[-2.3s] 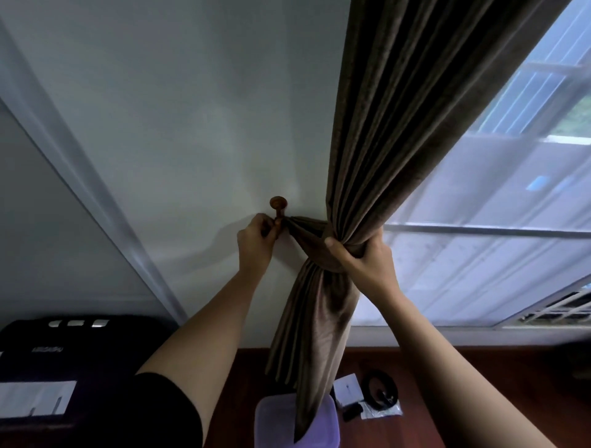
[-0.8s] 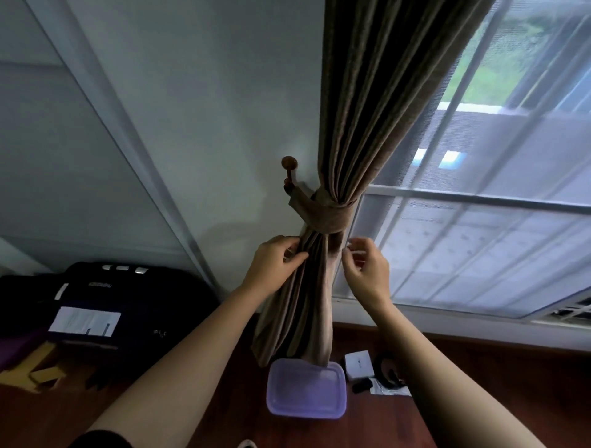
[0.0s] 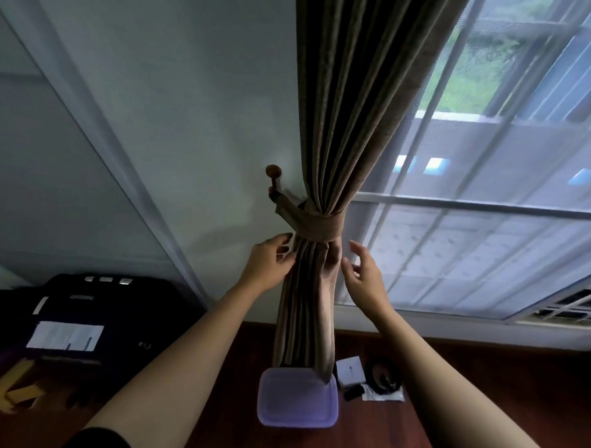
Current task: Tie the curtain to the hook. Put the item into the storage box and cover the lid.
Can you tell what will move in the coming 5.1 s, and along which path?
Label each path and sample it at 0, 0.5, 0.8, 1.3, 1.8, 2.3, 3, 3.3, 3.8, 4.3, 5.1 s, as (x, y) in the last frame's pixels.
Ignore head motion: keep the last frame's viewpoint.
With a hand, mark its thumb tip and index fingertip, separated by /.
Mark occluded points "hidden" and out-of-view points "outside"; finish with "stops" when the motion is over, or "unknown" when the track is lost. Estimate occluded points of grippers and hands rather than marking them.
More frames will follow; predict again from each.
brown curtain: (328, 189) (303, 189) (320, 190) (247, 258) stops
purple plastic storage box: (297, 400) (297, 400) (297, 400) (297, 400) (297, 400) (297, 400) (306, 431) outside outside stops
purple plastic lid: (297, 397) (297, 397) (297, 397) (297, 397) (297, 397) (297, 397) (305, 428) (345, 446) (380, 447) stops
left hand: (294, 253)/(291, 235) (290, 255)/(290, 239) (294, 260)/(292, 237) (328, 359)/(308, 337) (322, 420)/(307, 403) (290, 400)/(279, 391) (274, 427)/(266, 427) outside/(313, 435) (349, 436)/(338, 436) (350, 416)/(340, 411) (350, 412)/(340, 407)
right hand: (340, 257)/(343, 244) (312, 232)/(297, 232) (329, 234)/(322, 229) (379, 354)/(378, 336) (360, 426)/(365, 402) (333, 406)/(343, 388) (342, 430)/(344, 417) outside/(389, 442) outside/(422, 445) outside/(419, 439) outside/(421, 439)

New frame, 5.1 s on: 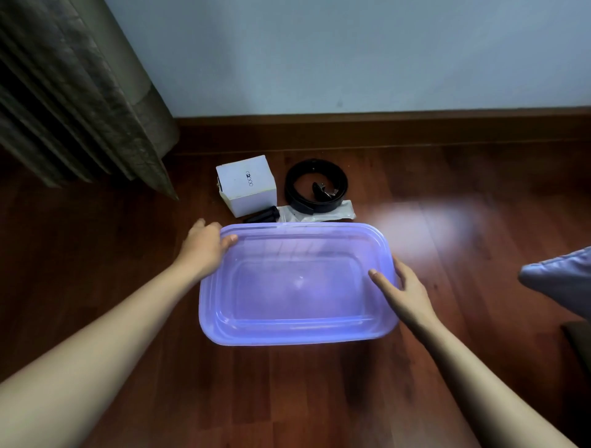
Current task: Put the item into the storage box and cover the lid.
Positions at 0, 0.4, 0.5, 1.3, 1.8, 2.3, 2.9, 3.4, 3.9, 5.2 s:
purple plastic lid: (298, 282) (322, 272) (350, 253) (429, 239) (425, 243) stops
small white cardboard box: (247, 185) (247, 185) (247, 185) (247, 185) (247, 185) (247, 185) (247, 183) (255, 162) (267, 286) (272, 261)
left hand: (234, 231)/(218, 232) (247, 209)/(234, 210) (248, 195)/(238, 192) (281, 261)/(266, 224) (283, 262)/(267, 222) (288, 240)/(267, 202) (233, 187)/(220, 195) (239, 179)/(244, 176) (259, 254)/(261, 255) (306, 215)/(315, 183)
right hand: (372, 271)/(384, 254) (420, 247)/(418, 240) (444, 242)/(439, 234) (456, 284)/(465, 279) (456, 296)/(459, 309) (369, 268)/(389, 238) (378, 275)/(378, 240) (380, 276)/(380, 241) (382, 279)/(379, 243) (376, 276)/(378, 243)

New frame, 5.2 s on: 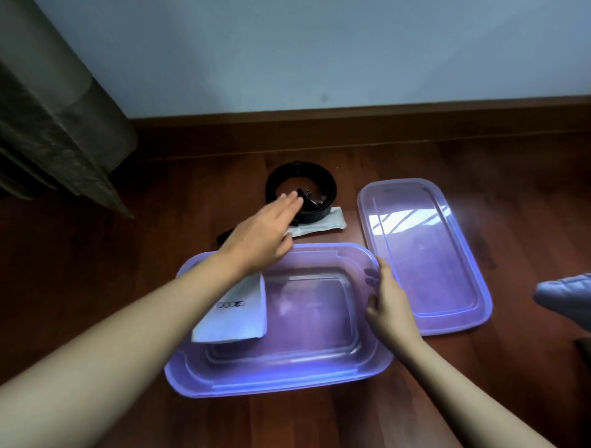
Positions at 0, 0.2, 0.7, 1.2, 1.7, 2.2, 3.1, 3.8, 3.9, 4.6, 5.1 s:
coiled black belt: (301, 190) (301, 190) (303, 188) (348, 239) (318, 303) (317, 303) (318, 310) stops
small black cylinder: (224, 237) (224, 237) (224, 237) (224, 237) (224, 237) (224, 237) (252, 220) (314, 298) stops
white plastic packet with strap: (316, 224) (316, 224) (316, 224) (316, 224) (316, 224) (316, 224) (316, 224) (316, 224) (314, 225) (310, 197) (315, 269)
left hand: (289, 231)/(298, 193) (295, 223)/(317, 179) (290, 205)/(301, 200) (319, 281)/(336, 270) (276, 339)/(279, 340) (300, 322)/(329, 319) (247, 222)/(249, 212) (325, 231)/(319, 227) (304, 218)/(303, 207) (287, 196)/(291, 193) (287, 253)/(304, 252)
right hand: (372, 298)/(373, 259) (374, 298)/(376, 256) (377, 301)/(378, 255) (377, 274)/(371, 258) (360, 297)/(368, 262) (347, 302)/(372, 261) (348, 303)/(371, 262) (349, 302)/(371, 262) (349, 302)/(371, 262) (348, 300)/(372, 259) (358, 253)/(362, 235)

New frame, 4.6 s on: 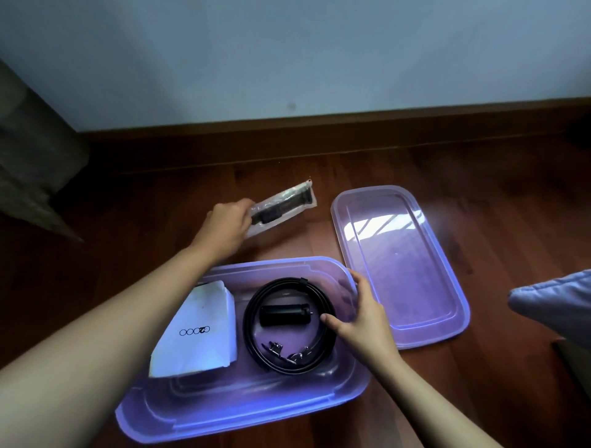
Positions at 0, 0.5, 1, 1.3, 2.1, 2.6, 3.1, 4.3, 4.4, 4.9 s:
purple plastic lid: (400, 263) (400, 263) (400, 263) (400, 263) (400, 263) (400, 263) (397, 261) (267, 325) (265, 327) (255, 330)
white plastic packet with strap: (275, 209) (278, 289) (300, 281) (300, 290) (282, 296) (289, 293) (287, 292) (283, 296) stops
left hand: (250, 208)/(255, 205) (245, 273)/(265, 270) (260, 257)/(247, 252) (271, 285)/(270, 283) (242, 287)/(249, 273) (258, 298)/(269, 290) (264, 305)/(272, 287) (146, 307)/(134, 273) (144, 314)/(133, 282) (136, 317)/(121, 285)
right hand: (319, 317)/(343, 271) (322, 269)/(327, 249) (338, 276)/(341, 253) (330, 272)/(345, 262) (297, 320)/(299, 291) (325, 283)/(326, 256) (406, 315)/(431, 352) (362, 321)/(365, 301) (359, 328)/(362, 302) (348, 320)/(359, 298)

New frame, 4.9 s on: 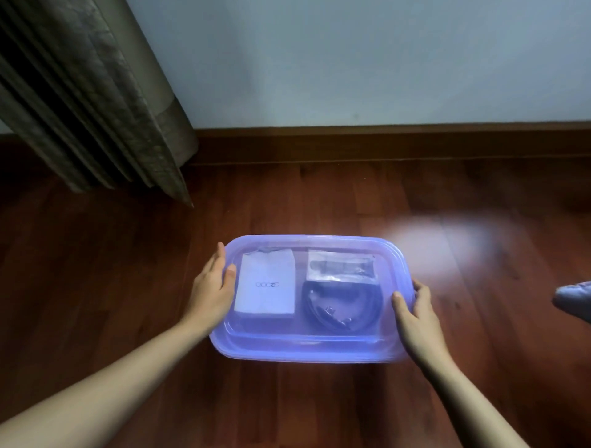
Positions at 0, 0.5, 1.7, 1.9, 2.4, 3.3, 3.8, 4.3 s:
purple plastic storage box: (312, 304) (314, 303) (314, 303) (300, 301) (70, 271) outside outside outside
purple plastic lid: (312, 296) (314, 298) (314, 296) (300, 294) (84, 264) outside outside (6, 176)
small white cardboard box: (265, 284) (265, 284) (268, 282) (253, 282) (25, 271) outside outside outside
coiled black belt: (342, 301) (342, 301) (344, 300) (331, 297) (100, 252) outside outside (9, 172)
white plastic packet with strap: (341, 268) (341, 268) (342, 267) (330, 263) (118, 221) outside (6, 200) (38, 160)
left hand: (231, 264)/(221, 241) (236, 239)/(243, 258) (219, 279)/(229, 312) (196, 279)/(209, 312) outside outside outside outside
right hand: (397, 293)/(407, 279) (389, 248)/(386, 262) (404, 288)/(392, 300) (378, 281)/(373, 290) (163, 239)/(184, 238) outside/(44, 202) (21, 273)/(44, 256) (56, 215)/(48, 185)

